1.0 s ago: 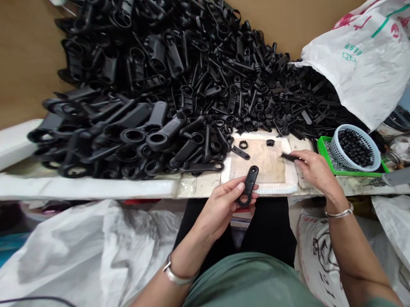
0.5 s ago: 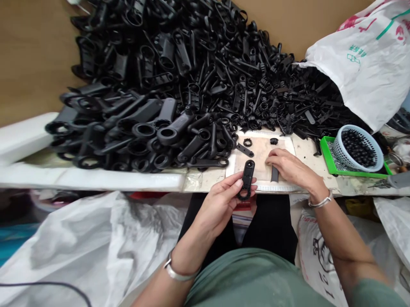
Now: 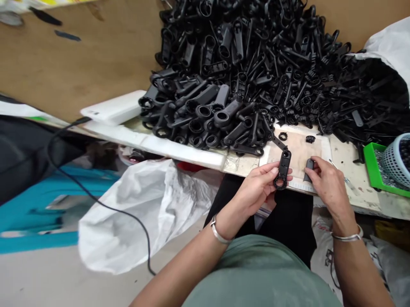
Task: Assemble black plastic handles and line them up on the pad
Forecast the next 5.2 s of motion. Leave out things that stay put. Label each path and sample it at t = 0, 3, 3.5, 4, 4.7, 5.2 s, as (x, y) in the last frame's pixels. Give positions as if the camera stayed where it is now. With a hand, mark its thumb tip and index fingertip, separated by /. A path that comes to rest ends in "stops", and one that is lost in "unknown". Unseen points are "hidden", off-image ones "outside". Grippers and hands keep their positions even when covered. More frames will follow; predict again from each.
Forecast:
black plastic handle body: (283, 170) hidden hidden (280, 172) (207, 94) (208, 100)
flat black cover strip: (309, 170) hidden hidden (285, 169) (212, 90) (210, 98)

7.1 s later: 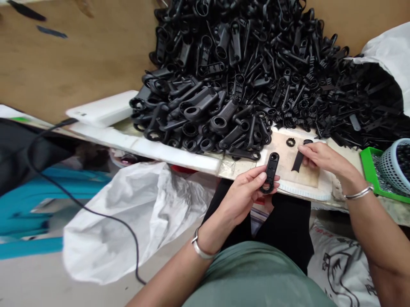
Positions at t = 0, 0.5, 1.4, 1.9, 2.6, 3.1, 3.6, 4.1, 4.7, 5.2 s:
flat black cover strip: (299, 159) (278, 171) (273, 175) (274, 175) (272, 173) (275, 172) (274, 171) (273, 173) (272, 172) (275, 177)
left hand: (271, 174)/(273, 168) (276, 174)/(281, 166) (269, 179)/(279, 173) (271, 178)/(279, 171) (278, 184)/(281, 171) (283, 187)/(282, 164) (274, 185)/(275, 167) (270, 174)/(280, 181) (273, 183)/(277, 175) (274, 186)/(280, 182)
right hand: (294, 148)/(304, 162) (284, 154)/(282, 158) (277, 163)/(271, 159) (279, 164)/(283, 167) (280, 159)/(274, 159) (279, 162)/(279, 156) (276, 162)/(277, 157) (274, 165)/(273, 157) (273, 169)/(273, 159) (272, 175)/(276, 171)

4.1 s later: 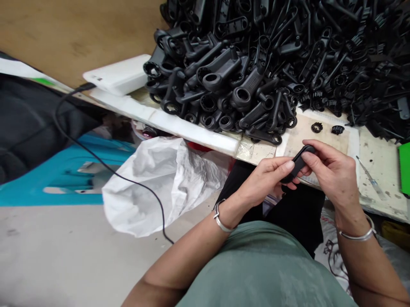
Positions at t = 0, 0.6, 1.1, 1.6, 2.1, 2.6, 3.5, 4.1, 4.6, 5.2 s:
black plastic handle body: (297, 165) (296, 162) (299, 166) (296, 162) (297, 151) (295, 152) (310, 166) (313, 163) (318, 173) (305, 144)
flat black cover strip: (300, 161) (298, 160) (301, 165) (298, 161) (303, 155) (297, 157) (309, 162) (316, 166) (317, 171) (305, 143)
left hand: (299, 162)/(305, 170) (299, 172)/(303, 164) (299, 175)/(305, 172) (299, 169)/(302, 166) (317, 165)/(311, 148) (306, 161)/(305, 154) (302, 183)/(309, 176) (310, 166)/(308, 142) (309, 180)/(310, 185) (298, 153)/(298, 144)
right hand: (302, 153)/(300, 143) (301, 156)/(300, 146) (299, 164)/(303, 159) (302, 156)/(305, 155) (314, 155)/(310, 160) (302, 174)/(296, 160) (296, 168)/(300, 163) (310, 172)/(309, 165) (317, 167)/(309, 164) (313, 134)/(313, 122)

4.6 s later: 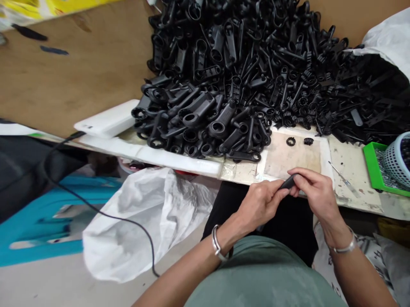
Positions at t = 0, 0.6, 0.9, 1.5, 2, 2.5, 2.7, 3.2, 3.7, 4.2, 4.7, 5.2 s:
black plastic handle body: (287, 183) (277, 159) (277, 160) (272, 156) (279, 162) (315, 167) (315, 167) (315, 167) (312, 170) (307, 174) (305, 180) (305, 180)
flat black cover strip: (288, 182) (279, 158) (278, 159) (274, 153) (282, 159) (314, 164) (314, 164) (314, 164) (311, 166) (306, 170) (304, 175) (304, 175)
black plastic handle with ring end: (244, 156) (244, 156) (244, 156) (244, 156) (247, 160) (287, 161) (290, 163) (304, 168) (288, 174) (291, 177) (297, 175) (297, 173)
small black plastic ring: (291, 142) (290, 142) (300, 143) hidden hidden hidden hidden hidden hidden hidden hidden hidden
thin metal pick tool: (345, 180) (345, 180) (345, 180) (345, 180) (345, 180) (345, 180) (345, 180) (345, 180) (345, 180) (345, 180) (345, 180) (360, 191)
left hand: (286, 190)/(288, 195) (275, 166)/(275, 158) (274, 168)/(274, 160) (272, 170)/(270, 159) (238, 171)/(245, 165) (275, 163)/(282, 155) (278, 161)/(286, 155) (296, 164)/(303, 164) (276, 180)/(291, 177) (285, 194)/(294, 183) (297, 201)/(309, 189) (299, 196)/(315, 192)
right hand: (290, 178)/(284, 176) (288, 147)/(287, 137) (297, 145)/(290, 143) (294, 143)/(288, 136) (291, 150)/(284, 152) (323, 156)/(313, 153) (346, 167)/(338, 165) (308, 175)/(309, 163) (309, 186)/(308, 176) (306, 188)/(302, 182) (341, 192)/(338, 184) (372, 212)/(369, 205)

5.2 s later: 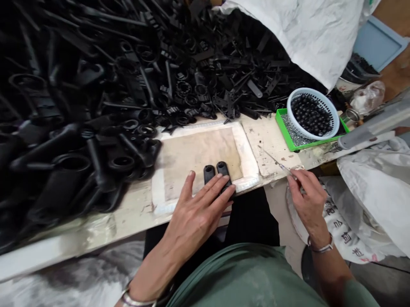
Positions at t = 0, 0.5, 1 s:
thin metal pick tool: (277, 163) (346, 169) (370, 154)
right hand: (293, 177)/(289, 172) (355, 184)/(350, 181) (388, 172)/(382, 169)

